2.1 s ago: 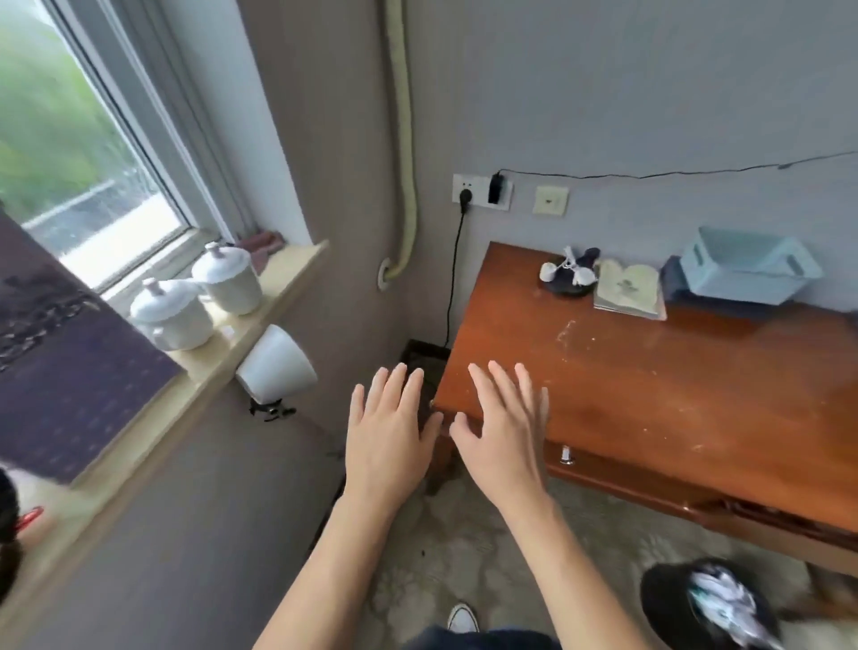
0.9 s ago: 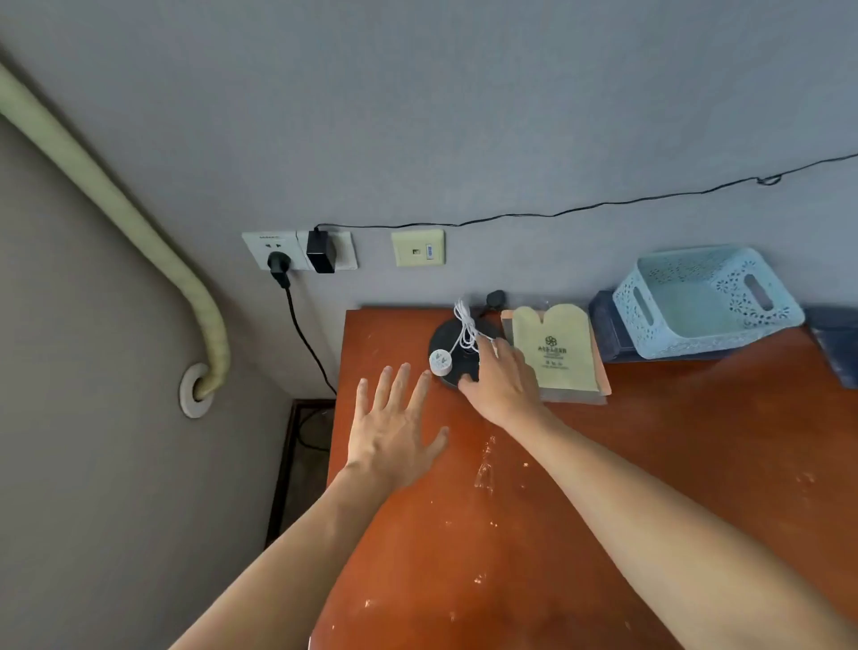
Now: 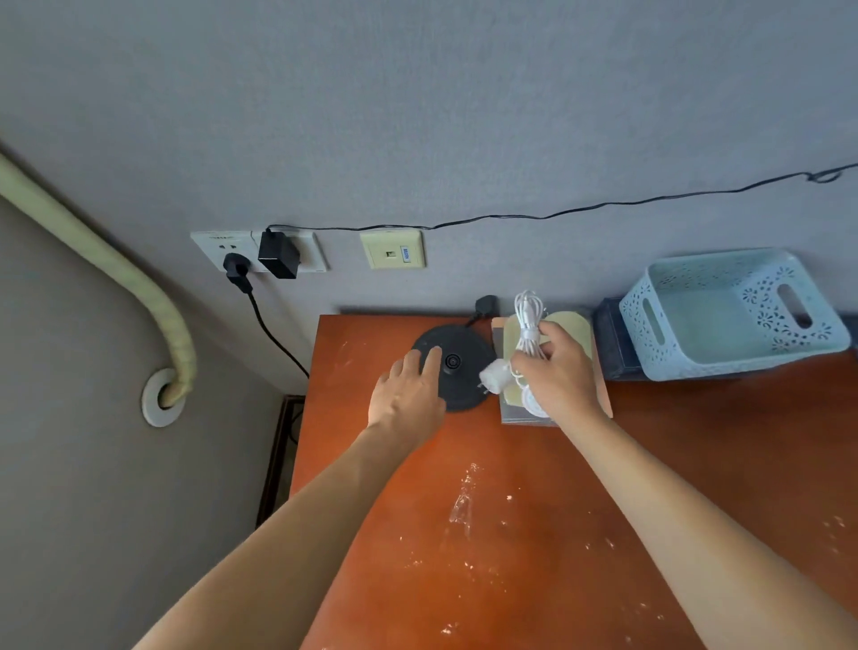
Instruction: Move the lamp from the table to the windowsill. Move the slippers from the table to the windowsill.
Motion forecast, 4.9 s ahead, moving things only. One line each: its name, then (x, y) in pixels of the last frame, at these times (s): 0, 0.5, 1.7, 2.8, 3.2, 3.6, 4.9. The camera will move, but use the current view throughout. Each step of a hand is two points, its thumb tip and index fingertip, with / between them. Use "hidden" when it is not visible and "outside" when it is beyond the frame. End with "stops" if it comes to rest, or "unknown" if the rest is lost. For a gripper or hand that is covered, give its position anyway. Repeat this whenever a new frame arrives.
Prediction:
white plug-in device with bundled cord: (523, 357) (577, 379) hidden hidden hidden hidden hidden
left hand: (434, 392)/(433, 344) (445, 371)/(436, 366) unknown
right hand: (516, 357)/(520, 341) (567, 386)/(564, 368) unknown

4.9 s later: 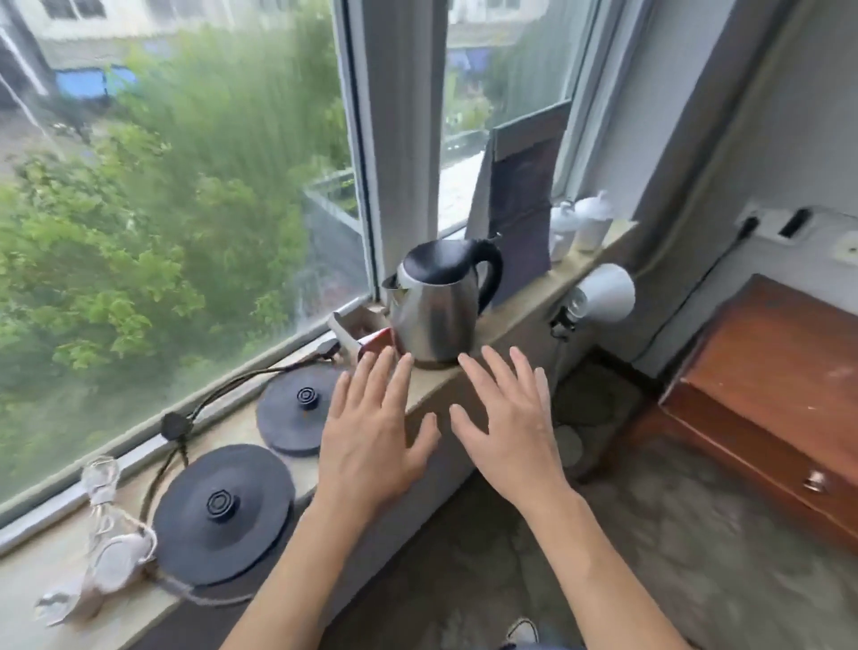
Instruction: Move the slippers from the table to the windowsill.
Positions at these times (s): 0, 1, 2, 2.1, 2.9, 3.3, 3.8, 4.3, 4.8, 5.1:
pale yellow slippers in clear packet: hidden outside outside outside outside outside outside (756, 274) (591, 351) (496, 396)
left hand: (431, 414)/(406, 358) outside outside outside outside outside outside (727, 270)/(705, 266) (529, 385)/(507, 375) (441, 443)/(424, 434)
right hand: (455, 407)/(462, 354) outside outside outside outside outside outside (740, 275)/(733, 263) (559, 326)/(558, 325) (465, 365)/(462, 369)

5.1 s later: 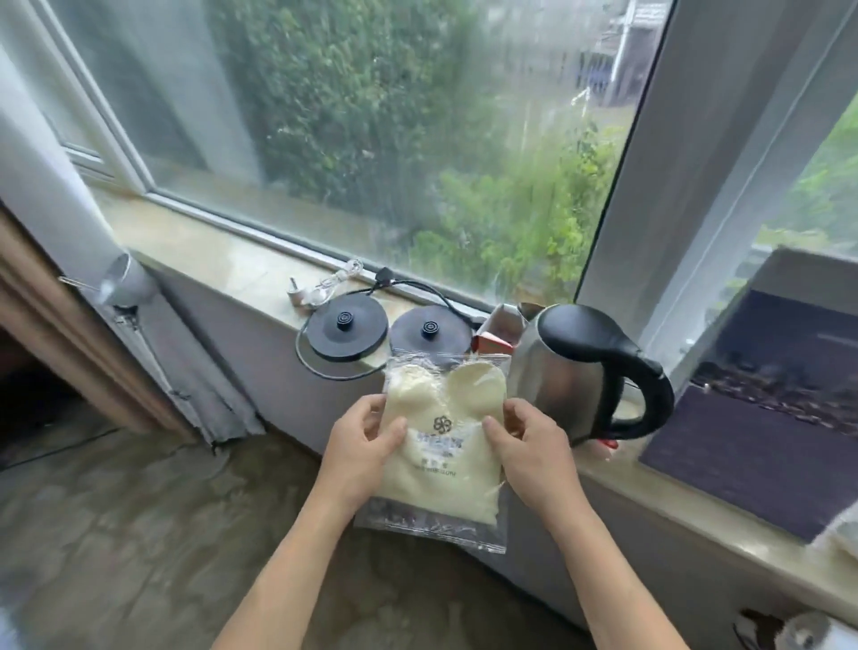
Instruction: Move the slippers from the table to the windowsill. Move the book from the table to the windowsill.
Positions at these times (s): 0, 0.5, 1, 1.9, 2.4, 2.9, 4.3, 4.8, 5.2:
pale yellow slippers in clear packet: (441, 444) (326, 327) (257, 268) (266, 274) stops
left hand: (403, 423)/(402, 403) (302, 310)/(292, 296) (251, 254)/(246, 239) (401, 306)/(430, 275) outside unknown
right hand: (487, 420)/(484, 420) (366, 309)/(373, 325) (290, 255)/(293, 264) (415, 317)/(451, 307) outside unknown

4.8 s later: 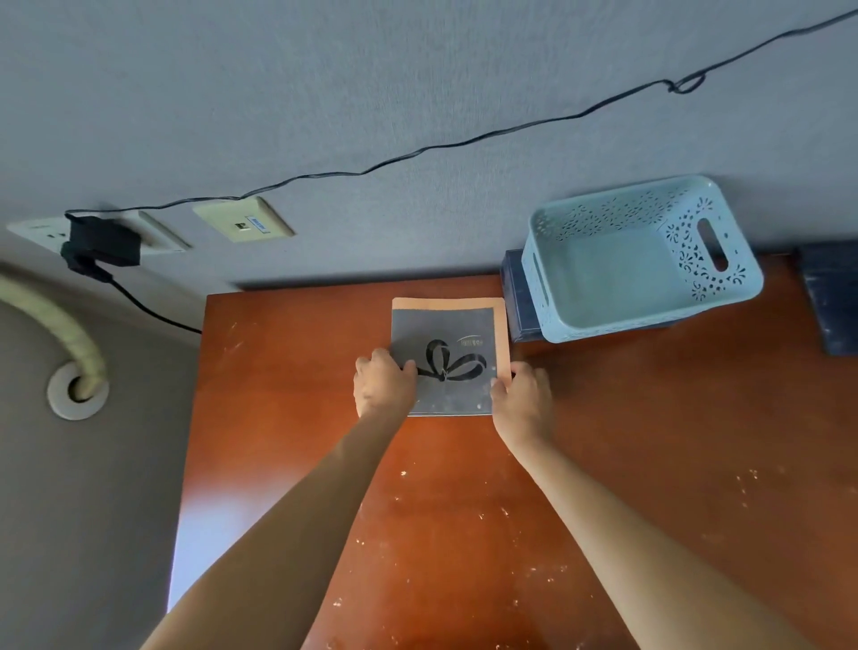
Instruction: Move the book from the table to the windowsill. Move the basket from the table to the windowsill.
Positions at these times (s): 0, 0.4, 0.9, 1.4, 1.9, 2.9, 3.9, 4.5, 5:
gray and orange book with bow design: (449, 357) (424, 372) (176, 567) outside hidden hidden hidden hidden hidden
left hand: (406, 362)/(388, 362) (378, 386)/(366, 376) (108, 610)/(111, 564) outside unknown
right hand: (496, 376)/(505, 372) (479, 395)/(486, 388) (258, 489)/(265, 461) outside unknown

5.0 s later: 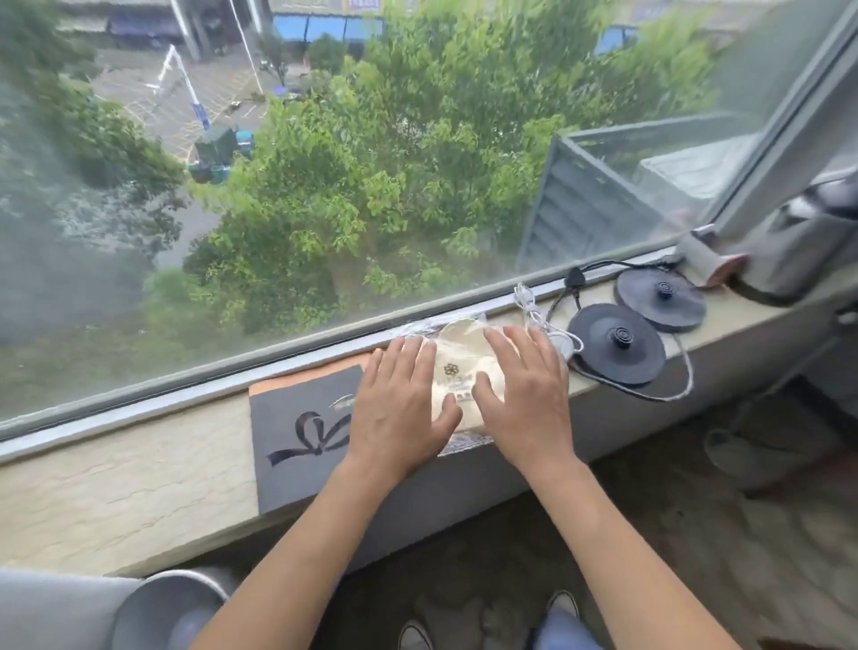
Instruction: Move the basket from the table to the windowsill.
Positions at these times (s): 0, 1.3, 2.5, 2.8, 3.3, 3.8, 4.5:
left hand: (448, 396)/(426, 347) outside outside outside outside outside outside
right hand: (484, 376)/(489, 332) outside outside outside outside outside outside

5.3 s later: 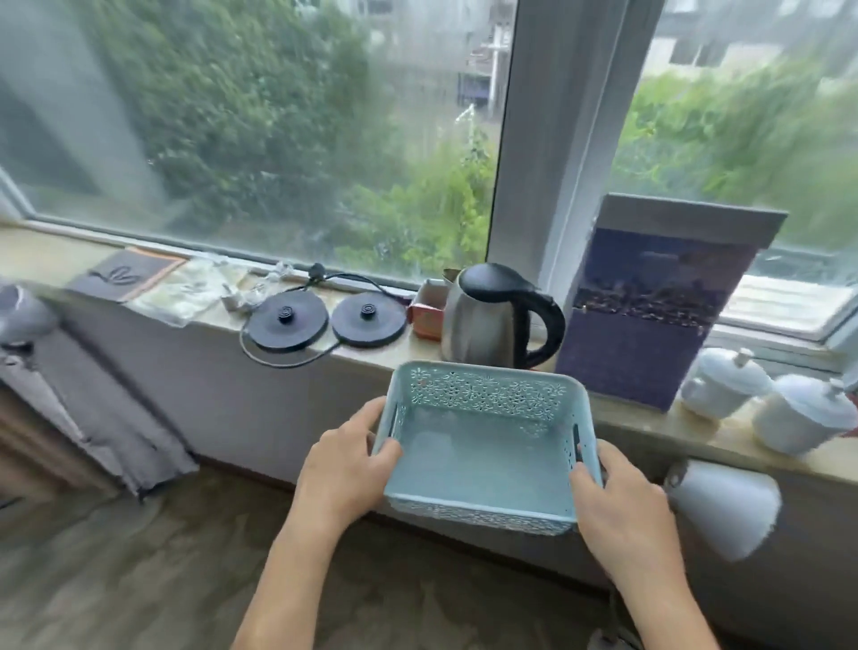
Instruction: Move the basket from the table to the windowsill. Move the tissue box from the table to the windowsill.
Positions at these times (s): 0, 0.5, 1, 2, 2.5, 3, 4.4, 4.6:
light blue plastic basket: (484, 448) (334, 364) (169, 266) (106, 235) (83, 217) hidden hidden hidden
left hand: (389, 441)/(402, 398) (245, 384)/(254, 344) (104, 285)/(114, 269) (71, 241)/(76, 239) (204, 240)/(218, 214) (407, 360)/(443, 313) unknown
right hand: (582, 468)/(574, 470) (412, 365)/(420, 383) (247, 274)/(253, 283) (146, 248)/(165, 254) (229, 257)/(264, 247) (446, 387)/(497, 368) unknown

